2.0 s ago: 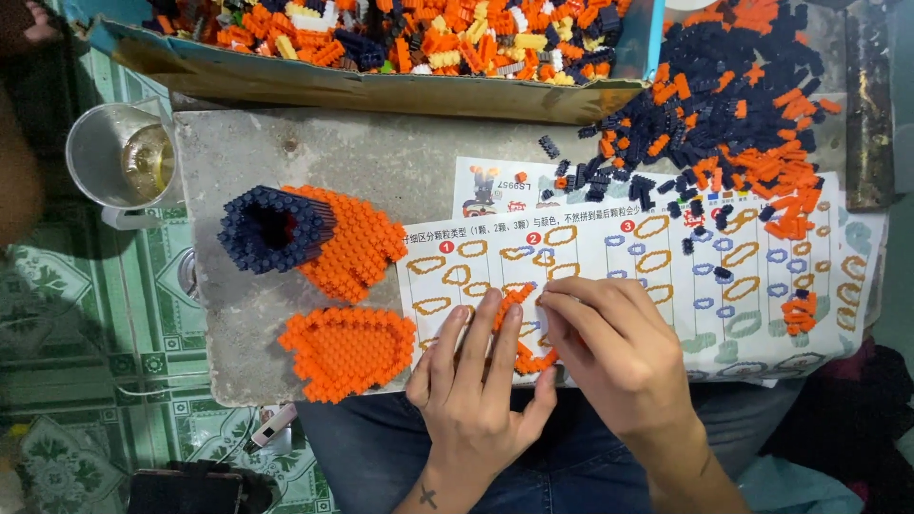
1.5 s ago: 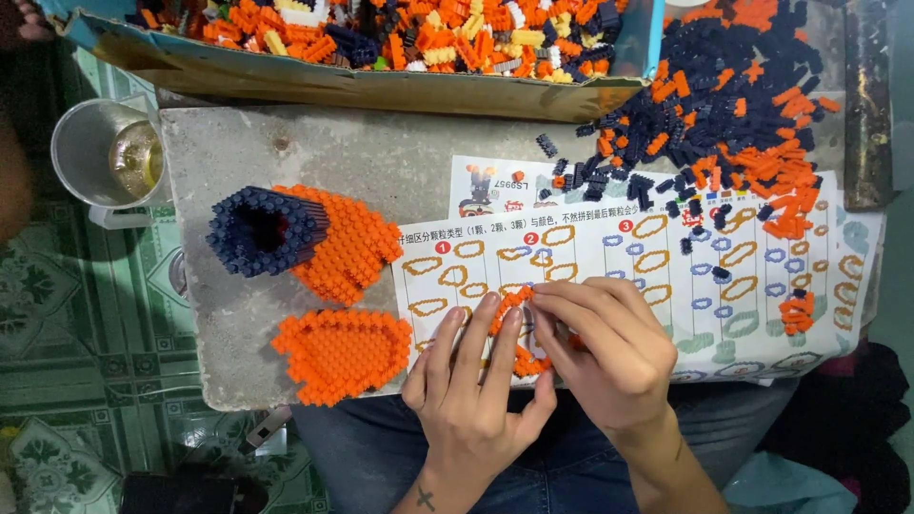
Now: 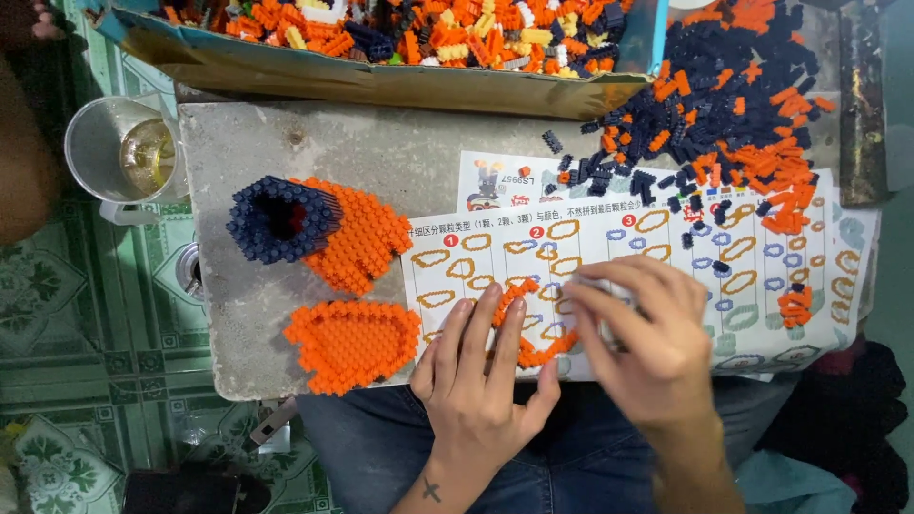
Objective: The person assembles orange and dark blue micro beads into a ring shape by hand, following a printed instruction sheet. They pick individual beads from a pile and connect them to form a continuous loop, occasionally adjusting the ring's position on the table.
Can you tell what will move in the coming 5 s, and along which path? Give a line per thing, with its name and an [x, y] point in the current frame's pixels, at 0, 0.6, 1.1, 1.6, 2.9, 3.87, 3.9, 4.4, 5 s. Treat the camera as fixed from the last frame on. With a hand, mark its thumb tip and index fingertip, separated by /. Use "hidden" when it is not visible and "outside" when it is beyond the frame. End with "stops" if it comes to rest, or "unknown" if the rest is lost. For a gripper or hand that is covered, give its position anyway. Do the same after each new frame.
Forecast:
orange micro bead ring: [531, 323] [543, 323] [544, 324] [543, 324] [540, 330] [537, 334] stops
small orange bead: hidden hidden hidden hidden [565, 268] [535, 299] stops
left hand: [551, 360]/[518, 302] [550, 361]/[517, 303] [549, 360]/[517, 304] [549, 360]/[518, 304] [549, 368]/[519, 310] [546, 365]/[519, 308] [546, 364]/[519, 308] [549, 362]/[522, 307] [562, 389]/[526, 320]
right hand: [572, 309]/[567, 287] [794, 247]/[802, 224] [845, 243]/[832, 219] [792, 244]/[800, 225] [574, 279]/[575, 260] [546, 317]/[545, 301] [546, 318]/[545, 301] [549, 318]/[544, 299] [552, 323]/[547, 304]

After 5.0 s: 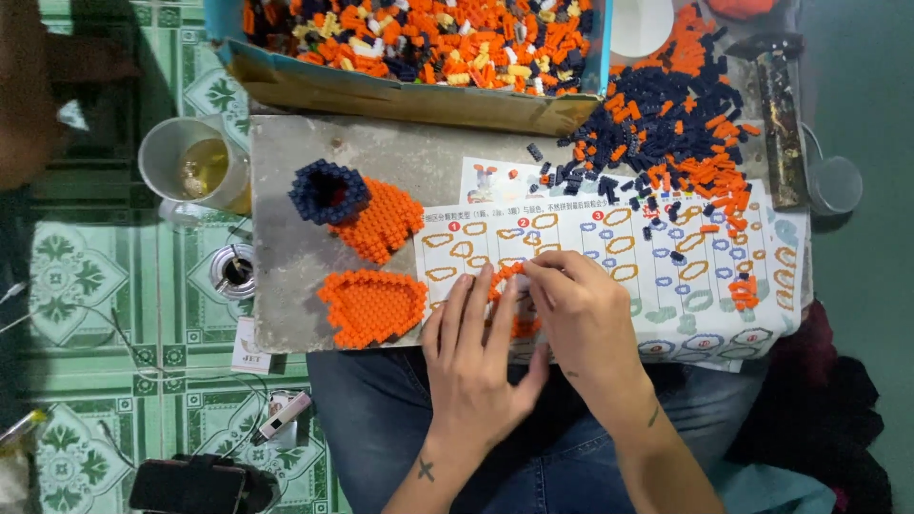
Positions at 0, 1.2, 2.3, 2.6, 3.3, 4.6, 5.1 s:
left hand: [543, 348]/[511, 282] [546, 368]/[545, 339] [526, 332]/[499, 277] stops

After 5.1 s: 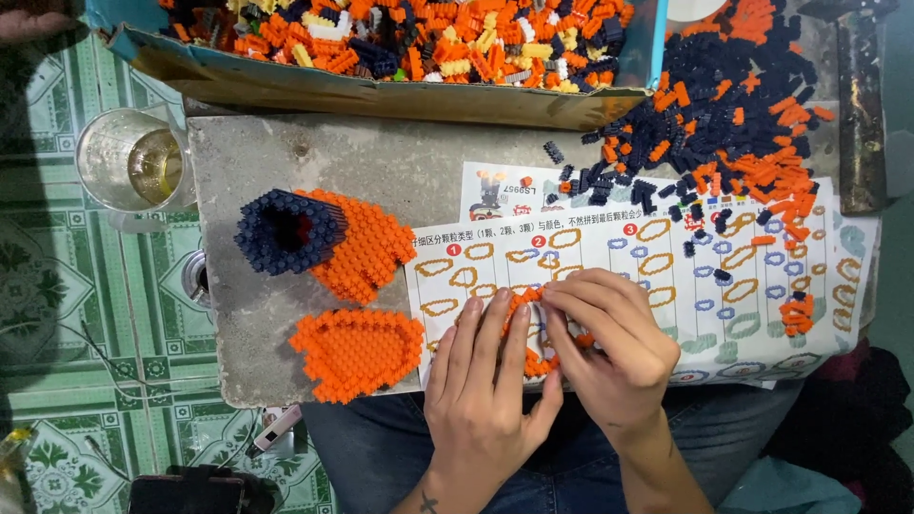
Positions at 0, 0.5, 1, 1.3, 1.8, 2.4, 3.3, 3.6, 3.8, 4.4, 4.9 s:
right hand: [544, 315]/[544, 297] [541, 317]/[544, 301] [544, 319]/[546, 302] [544, 319]/[544, 298] [545, 319]/[545, 300] [548, 319]/[548, 298] [547, 317]/[547, 296] [547, 317]/[548, 298] [548, 320]/[549, 296] [541, 320]/[543, 299] [571, 310]/[566, 291]

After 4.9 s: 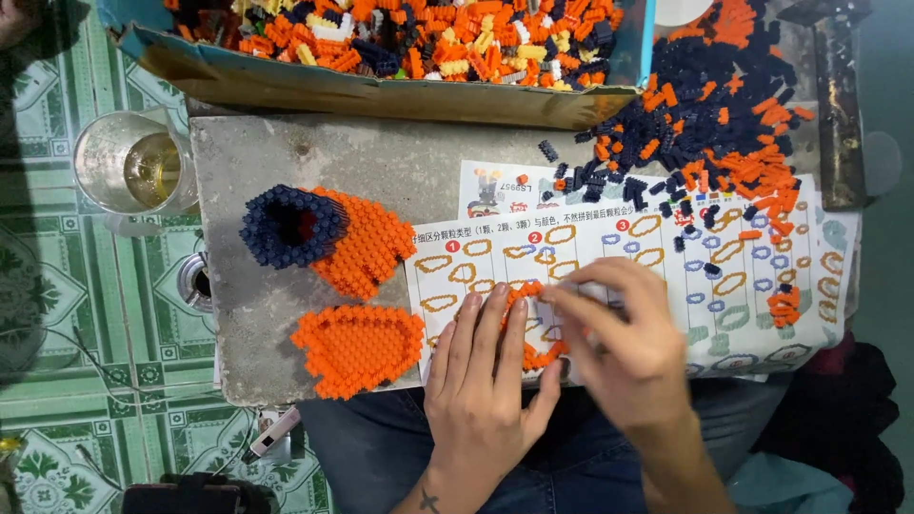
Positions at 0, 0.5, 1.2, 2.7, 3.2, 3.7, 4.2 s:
short orange bead: hidden [797, 210] hidden hidden hidden [590, 279] hidden
left hand: [552, 364]/[519, 302] [559, 362]/[521, 302] [556, 358]/[523, 300] [548, 366]/[519, 310] [534, 375]/[521, 310] [530, 377]/[522, 310] [538, 376]/[524, 309]
right hand: [568, 305]/[562, 286] [811, 233]/[814, 208] [839, 274]/[846, 247] [626, 310]/[633, 285] [592, 293]/[595, 266] [593, 292]/[597, 268] [589, 297]/[588, 275]

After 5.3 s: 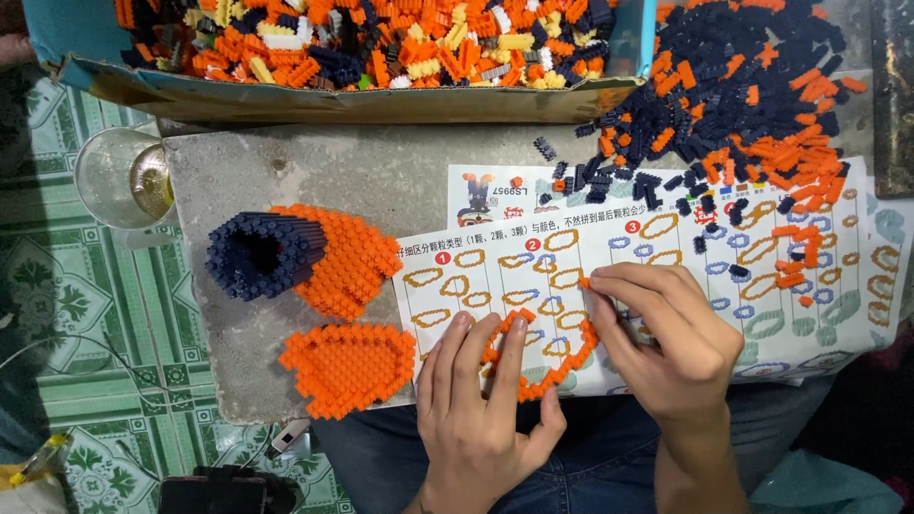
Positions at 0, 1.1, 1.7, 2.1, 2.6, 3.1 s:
short orange bead: [584, 283] [696, 304] stops
tiny orange bead: hidden [794, 274] [656, 293] [624, 299] [583, 307] [541, 315]
right hand: [591, 300]/[596, 280] [808, 288]/[819, 257] [666, 310]/[665, 280] [576, 335]/[562, 302] [570, 335]/[560, 310] [558, 334]/[551, 318]

